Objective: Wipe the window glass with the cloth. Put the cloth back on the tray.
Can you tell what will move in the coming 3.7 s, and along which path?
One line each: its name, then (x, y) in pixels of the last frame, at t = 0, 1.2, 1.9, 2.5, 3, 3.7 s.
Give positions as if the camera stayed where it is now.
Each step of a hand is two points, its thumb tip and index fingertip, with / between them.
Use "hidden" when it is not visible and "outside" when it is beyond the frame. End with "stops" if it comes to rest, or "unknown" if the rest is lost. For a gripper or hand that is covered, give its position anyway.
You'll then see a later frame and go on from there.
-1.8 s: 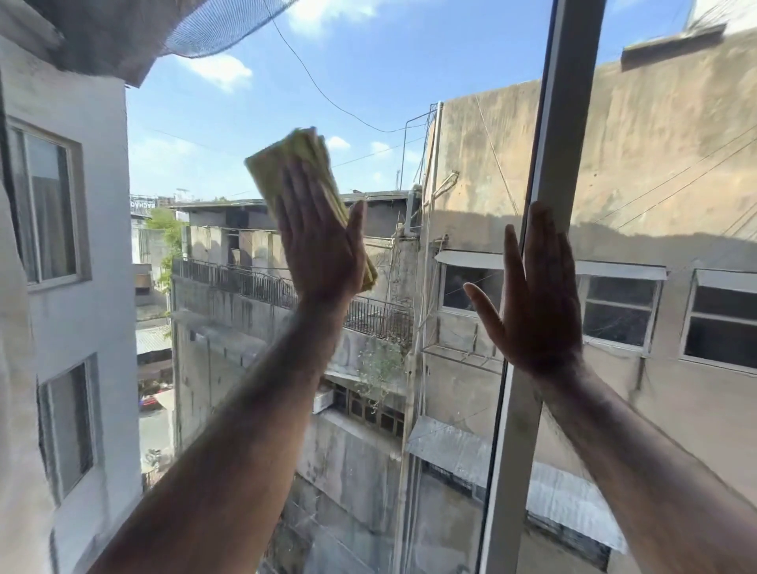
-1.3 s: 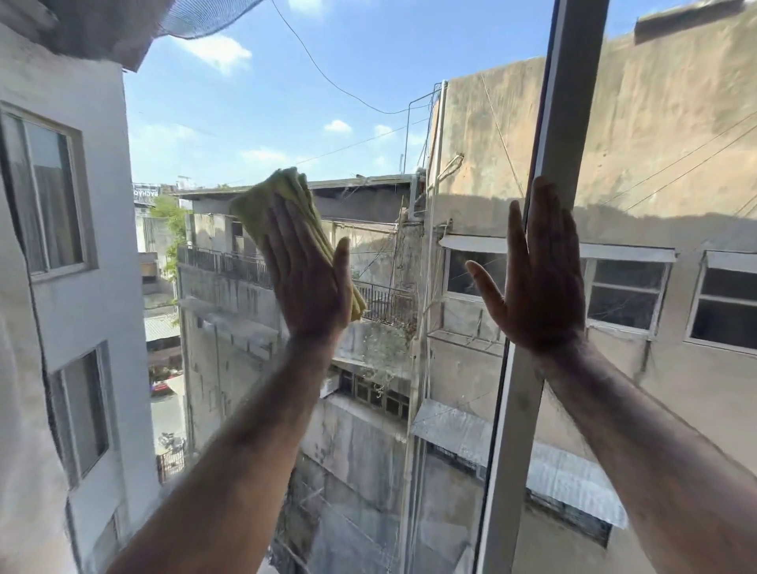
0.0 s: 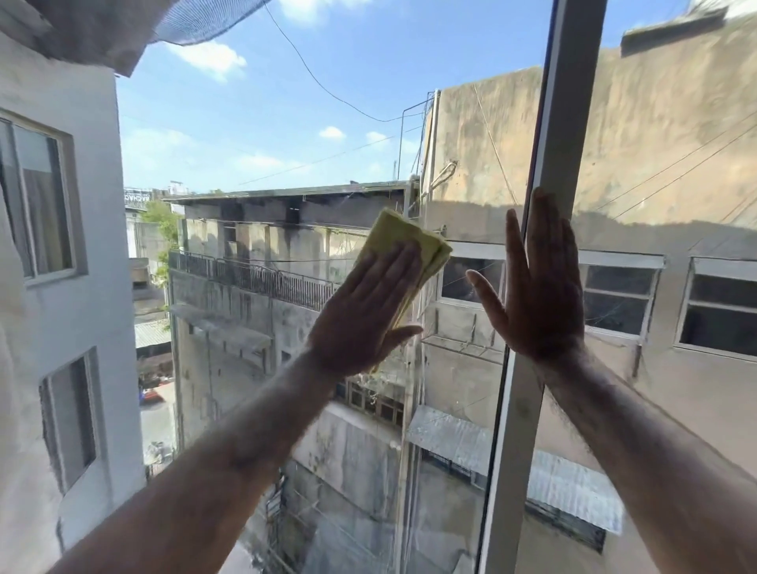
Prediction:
folded green cloth: (390, 282) (353, 214) (359, 263) (370, 237) (357, 363) outside
left hand: (417, 319)/(403, 256) (407, 225)/(358, 170) (322, 220)/(340, 172) (324, 220)/(310, 201) (283, 351)/(288, 362) outside
right hand: (474, 262)/(528, 205) (475, 263)/(528, 207) (475, 266)/(525, 206) (397, 295)/(434, 231) (411, 341)/(421, 345) outside

